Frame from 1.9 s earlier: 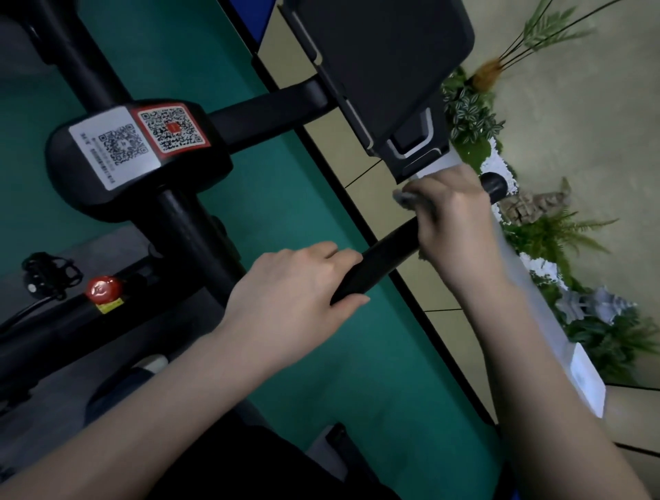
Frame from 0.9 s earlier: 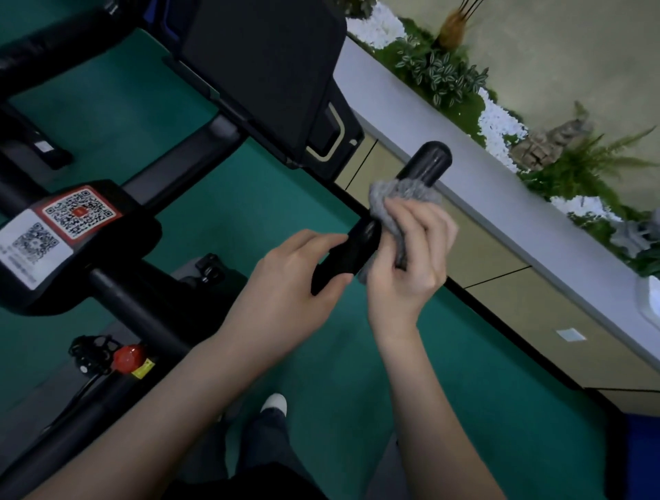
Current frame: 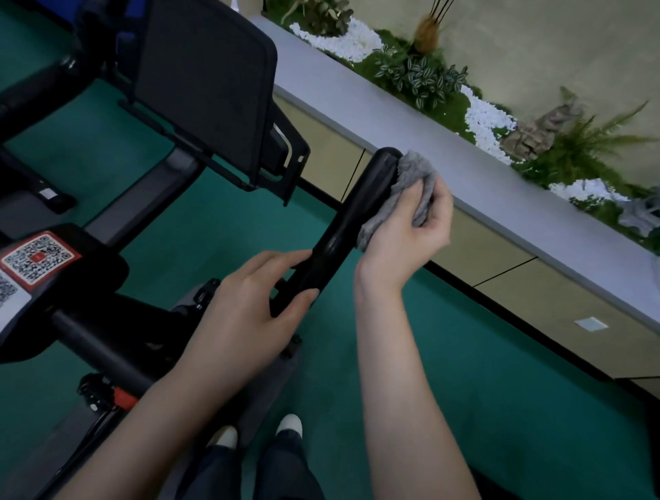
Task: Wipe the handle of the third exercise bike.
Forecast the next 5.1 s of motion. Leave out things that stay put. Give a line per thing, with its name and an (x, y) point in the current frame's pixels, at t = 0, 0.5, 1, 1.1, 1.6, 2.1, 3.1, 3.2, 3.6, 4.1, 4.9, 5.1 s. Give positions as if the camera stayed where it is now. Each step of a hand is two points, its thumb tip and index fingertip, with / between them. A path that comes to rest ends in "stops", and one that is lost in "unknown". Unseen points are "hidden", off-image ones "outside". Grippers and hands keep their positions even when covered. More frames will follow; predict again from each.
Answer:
gray cleaning cloth: (404, 186) (364, 240) (350, 260) (366, 241) (378, 147) (343, 163) (322, 205) (319, 211) (368, 144) (375, 239) (352, 317) (382, 347)
left hand: (315, 291)/(316, 253) (316, 291)/(317, 254) (320, 291)/(318, 253) (318, 292)/(318, 253) (320, 290)/(317, 253) (317, 291)/(315, 252) (319, 291)/(309, 256) (318, 291)/(309, 257) (318, 292)/(311, 258) (315, 290)/(310, 256) (316, 293)/(308, 248) (315, 291)/(302, 241)
right hand: (415, 190)/(422, 173) (379, 226)/(376, 205) (366, 226)/(353, 214) (385, 199)/(368, 189) (382, 173)/(367, 161) (348, 149)/(344, 165) (333, 197)/(329, 210) (329, 202)/(327, 218) (372, 117)/(365, 135) (396, 201)/(375, 196) (366, 304)/(359, 295) (396, 333)/(389, 327)

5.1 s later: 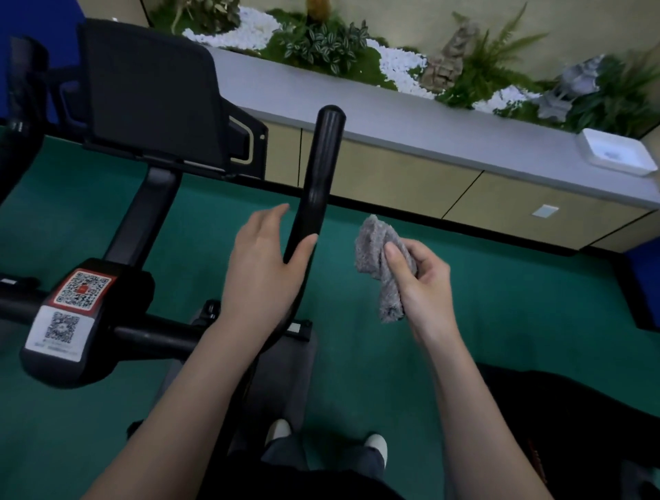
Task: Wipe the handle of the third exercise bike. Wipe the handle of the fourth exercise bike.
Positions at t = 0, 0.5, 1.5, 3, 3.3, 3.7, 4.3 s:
gray cleaning cloth: (379, 260) (551, 320) (565, 257) (385, 77) (336, 57) (277, 41) (197, 24)
left hand: (313, 234)/(287, 203) (492, 298)/(465, 267) (481, 265)/(456, 250) (340, 121)/(324, 127) (300, 98)/(284, 106) (256, 94)/(242, 107) (201, 81)/(187, 95)
right hand: (385, 245)/(378, 243) (560, 306)/(556, 306) (572, 246)/(563, 252) (382, 65)/(381, 73) (330, 47)/(331, 50) (269, 31)/(268, 36) (187, 18)/(190, 19)

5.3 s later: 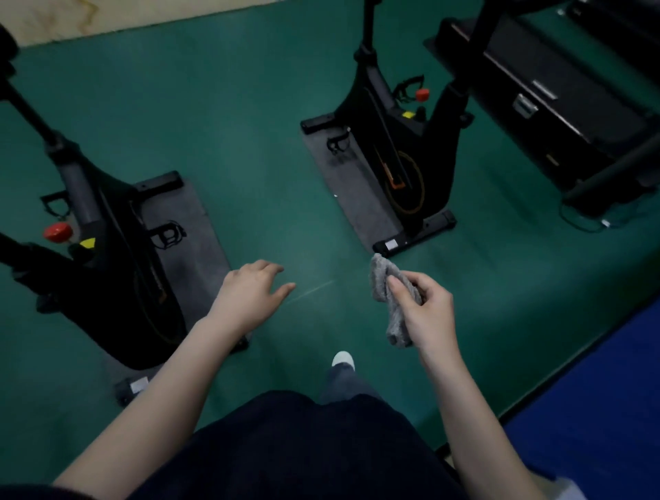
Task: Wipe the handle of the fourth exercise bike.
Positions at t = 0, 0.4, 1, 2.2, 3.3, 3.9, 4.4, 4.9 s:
gray cleaning cloth: (389, 293) (423, 216) (293, 113) (128, 58) outside outside outside outside
left hand: (293, 281)/(281, 266) (314, 239)/(296, 233) (239, 148)/(221, 150) (149, 127)/(136, 153) outside outside outside outside
right hand: (389, 279)/(389, 277) (422, 202)/(421, 203) (288, 103)/(287, 104) (118, 55)/(116, 56) outside outside outside outside

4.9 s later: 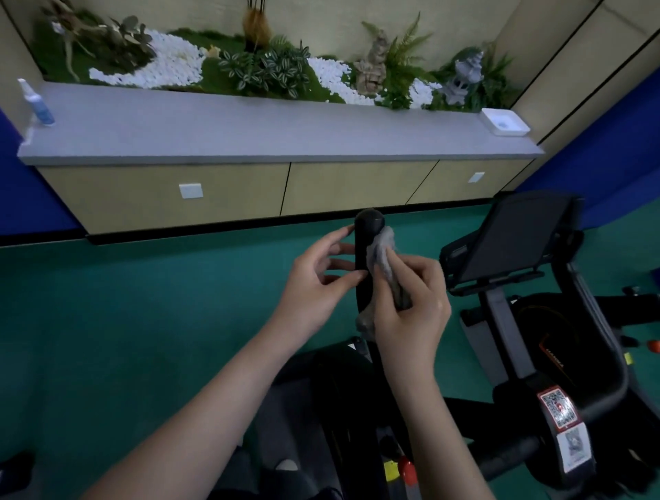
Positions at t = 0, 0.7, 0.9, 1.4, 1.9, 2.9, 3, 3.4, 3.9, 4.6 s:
gray cleaning cloth: (384, 263) (365, 249) (367, 278) (344, 279) (348, 287) (386, 216) (384, 216) (385, 282) (386, 300) (387, 323)
left hand: (361, 273)/(354, 228) (368, 296)/(361, 270) (375, 310)/(361, 290) (377, 314)/(363, 293) (379, 317)/(362, 296) (374, 317)/(365, 295) (373, 317)/(364, 295) (373, 318)/(364, 295) (372, 319)/(366, 301) (362, 315)/(360, 300)
right hand: (382, 268)/(389, 245) (368, 257)/(363, 245) (373, 285)/(368, 275) (349, 275)/(341, 272) (355, 284)/(344, 277) (399, 201)/(387, 203) (397, 204)/(382, 206) (382, 249)/(366, 253) (380, 267)/(361, 266) (392, 301)/(377, 291)

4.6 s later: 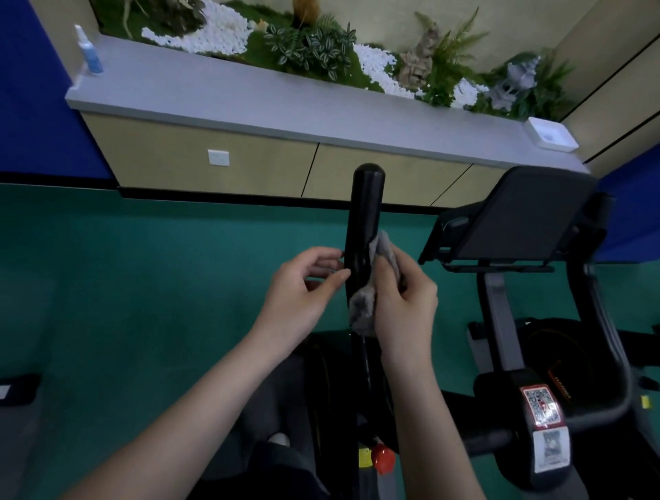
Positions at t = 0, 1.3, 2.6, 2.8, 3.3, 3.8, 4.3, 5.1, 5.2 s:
gray cleaning cloth: (371, 283) (382, 315) (374, 341) (372, 308) (384, 339) (359, 319) (367, 323) (379, 407) (379, 373)
left hand: (347, 271)/(347, 255) (384, 242)/(372, 244) (383, 239)/(370, 245) (383, 240)/(369, 243) (383, 239)/(369, 243) (375, 240)/(372, 244) (369, 237)/(373, 243) (371, 302)/(380, 299) (371, 302)/(378, 298)
right hand: (380, 261)/(366, 250) (388, 293)/(378, 288) (399, 314)/(391, 322) (392, 279)/(383, 289) (399, 345)/(403, 348) (356, 324)/(370, 333) (358, 326)/(367, 328) (371, 416)/(381, 423) (370, 381)/(380, 382)

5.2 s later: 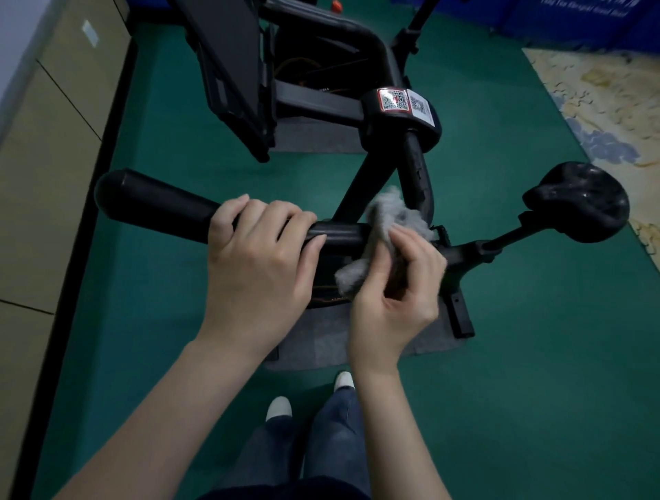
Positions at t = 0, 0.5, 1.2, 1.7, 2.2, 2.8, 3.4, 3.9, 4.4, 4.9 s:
gray cleaning cloth: (382, 231) (374, 231) (410, 231) (366, 268) (327, 273) (330, 277) (417, 247) (424, 193) (421, 184) (415, 162)
left hand: (313, 227)/(303, 219) (313, 227)/(303, 218) (310, 226)/(303, 217) (311, 225)/(303, 215) (300, 230)/(303, 213) (308, 229)/(307, 213) (368, 231)/(347, 215) (391, 225)/(367, 218) (417, 225)/(386, 219) (417, 223)/(389, 224)
right hand: (389, 241)/(390, 231) (372, 196)/(363, 198) (421, 241)/(422, 229) (391, 261)/(398, 252) (338, 262)/(330, 251) (335, 263)/(329, 252) (425, 244)/(444, 220) (436, 206)/(430, 187) (435, 198)/(421, 185) (428, 169)/(415, 159)

